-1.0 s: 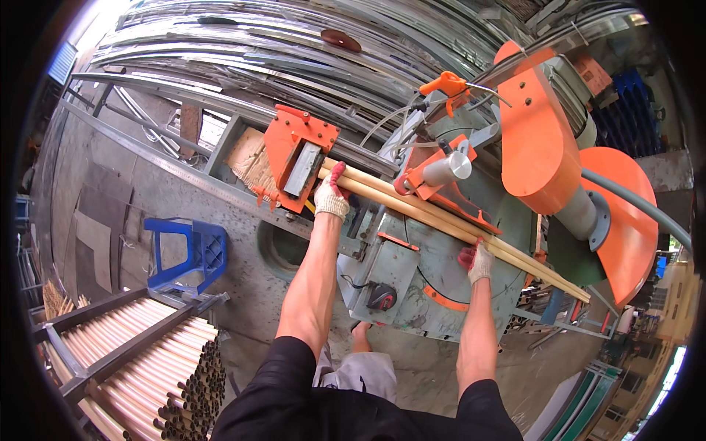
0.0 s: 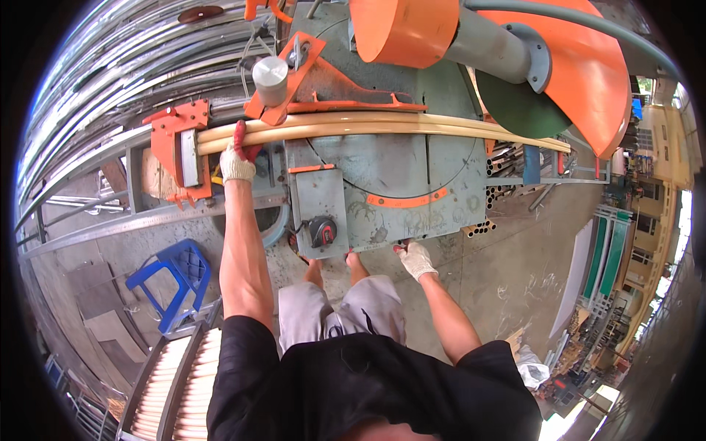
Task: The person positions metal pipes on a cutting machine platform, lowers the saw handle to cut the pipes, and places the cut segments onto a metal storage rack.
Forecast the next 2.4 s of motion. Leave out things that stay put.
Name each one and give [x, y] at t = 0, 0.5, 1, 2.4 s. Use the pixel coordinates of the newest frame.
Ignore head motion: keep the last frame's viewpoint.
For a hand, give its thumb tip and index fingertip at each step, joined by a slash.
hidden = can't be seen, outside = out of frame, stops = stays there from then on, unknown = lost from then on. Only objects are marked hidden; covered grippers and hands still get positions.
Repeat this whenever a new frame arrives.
bundle of tan metal pipes: [386, 123] [385, 125] [415, 100] [415, 100]
orange chop saw head with gray lever handle: [491, 50] [491, 50] [485, 44] [496, 169]
left hand: [238, 124]/[242, 125] [243, 121]/[246, 126] [237, 135]/[244, 130] [494, 370]/[493, 359]

